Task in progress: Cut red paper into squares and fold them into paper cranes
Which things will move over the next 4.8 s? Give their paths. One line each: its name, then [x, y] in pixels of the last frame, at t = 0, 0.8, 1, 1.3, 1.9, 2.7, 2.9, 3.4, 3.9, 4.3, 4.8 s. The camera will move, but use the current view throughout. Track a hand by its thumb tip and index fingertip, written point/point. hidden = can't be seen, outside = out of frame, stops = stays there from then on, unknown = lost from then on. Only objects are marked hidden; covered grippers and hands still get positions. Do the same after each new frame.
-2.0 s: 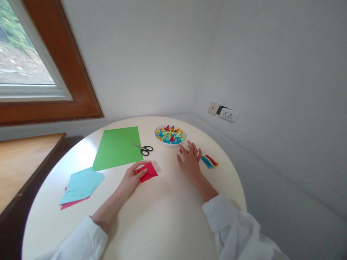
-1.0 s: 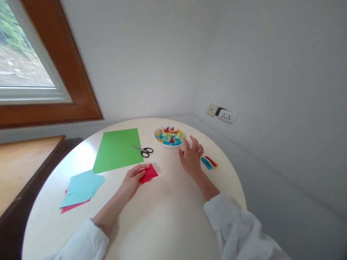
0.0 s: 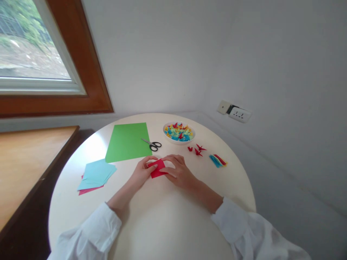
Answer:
small red paper square: [157, 168] [177, 153] [166, 164] [163, 170] [165, 168] [167, 171] stops
left hand: [160, 165]/[158, 160] [157, 163]/[154, 158] [163, 171]/[164, 161] [162, 175]/[167, 172] [163, 176]/[164, 178] [162, 173]/[163, 179] [161, 175]/[162, 177] [162, 177]/[166, 177] stops
right hand: [164, 172]/[160, 171] [180, 156]/[179, 156] [170, 168]/[168, 169] [166, 175]/[163, 176] [170, 173]/[167, 173] [172, 170]/[171, 176] stops

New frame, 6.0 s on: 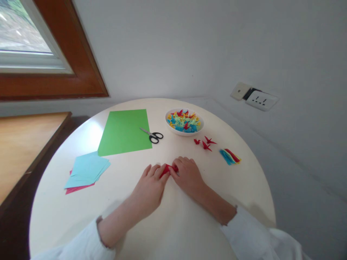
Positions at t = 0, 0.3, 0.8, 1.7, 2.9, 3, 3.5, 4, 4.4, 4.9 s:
left hand: [161, 184]/[171, 172] [158, 186]/[169, 172] [158, 186]/[169, 173] [158, 184]/[168, 172] [165, 189]/[171, 178] [164, 189]/[171, 178] [167, 187]/[167, 184] [164, 184]/[170, 172] [162, 181]/[165, 170] [159, 175]/[160, 173]
right hand: [171, 166]/[173, 169] [172, 167]/[173, 163] [179, 165]/[174, 159] [179, 181]/[165, 173] [174, 181]/[165, 180] [174, 181]/[165, 179] [183, 177]/[173, 172] [174, 173]/[174, 165] [174, 173]/[174, 167] [175, 173]/[174, 171]

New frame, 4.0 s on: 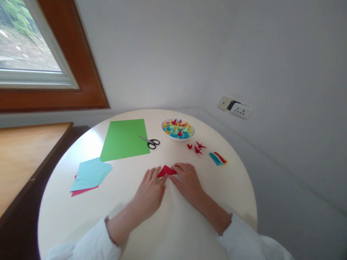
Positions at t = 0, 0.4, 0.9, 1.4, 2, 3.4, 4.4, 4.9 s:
left hand: [162, 185]/[167, 174] [160, 181]/[162, 172] [157, 177]/[157, 176] [159, 177]/[163, 172] [160, 177]/[163, 176] [161, 176]/[163, 174] [165, 173]/[162, 175] [164, 172]/[162, 175]
right hand: [170, 175]/[170, 168] [170, 175]/[170, 170] [171, 174]/[171, 173] [172, 176]/[170, 177] [172, 176]/[166, 176] [169, 175]/[169, 173] [167, 175]/[170, 170] [166, 173]/[168, 167]

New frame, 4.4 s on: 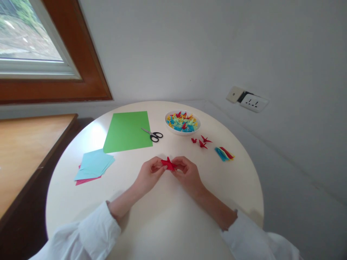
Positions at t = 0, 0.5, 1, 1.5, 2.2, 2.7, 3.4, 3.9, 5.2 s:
left hand: [168, 167]/[164, 169] [167, 166]/[164, 169] [170, 167]/[165, 166] [169, 168]/[165, 168] [171, 170]/[166, 168] [172, 170]/[168, 176] [169, 165]/[166, 170] [166, 161]/[164, 166] [167, 162]/[166, 164]
right hand: [169, 169]/[172, 164] [168, 167]/[171, 161] [169, 165]/[173, 161] [168, 166]/[169, 163] [169, 166]/[170, 168] [169, 167]/[169, 169] [167, 169]/[168, 174] [165, 160]/[167, 162] [167, 160]/[167, 164]

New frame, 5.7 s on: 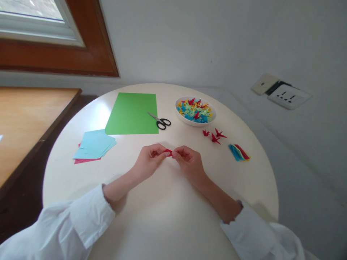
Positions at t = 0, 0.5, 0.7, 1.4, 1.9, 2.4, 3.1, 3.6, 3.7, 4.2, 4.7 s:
left hand: [173, 153]/[170, 157] [172, 150]/[168, 156] [172, 150]/[166, 161] [178, 157]/[167, 166] [171, 155]/[171, 155] [169, 150]/[168, 151] [171, 155]/[172, 154] [171, 156]/[172, 155] [170, 155]/[171, 155] stops
right hand: [172, 152]/[172, 156] [171, 153]/[171, 159] [173, 150]/[173, 157] [172, 151]/[174, 161] [175, 147]/[174, 157] [173, 153]/[175, 144] [176, 153]/[174, 151] stops

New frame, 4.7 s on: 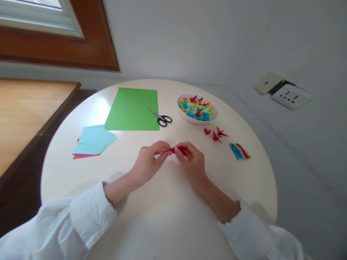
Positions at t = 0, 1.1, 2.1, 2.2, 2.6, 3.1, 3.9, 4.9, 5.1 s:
small red paper square: [173, 150] [174, 150] [174, 151] [174, 151] [171, 149] [169, 149] [167, 149] stops
left hand: [171, 152]/[171, 152] [170, 153]/[170, 151] [170, 154]/[170, 152] [170, 154]/[170, 152] [171, 151]/[168, 148] [168, 151]/[167, 147] [166, 152]/[171, 149] stops

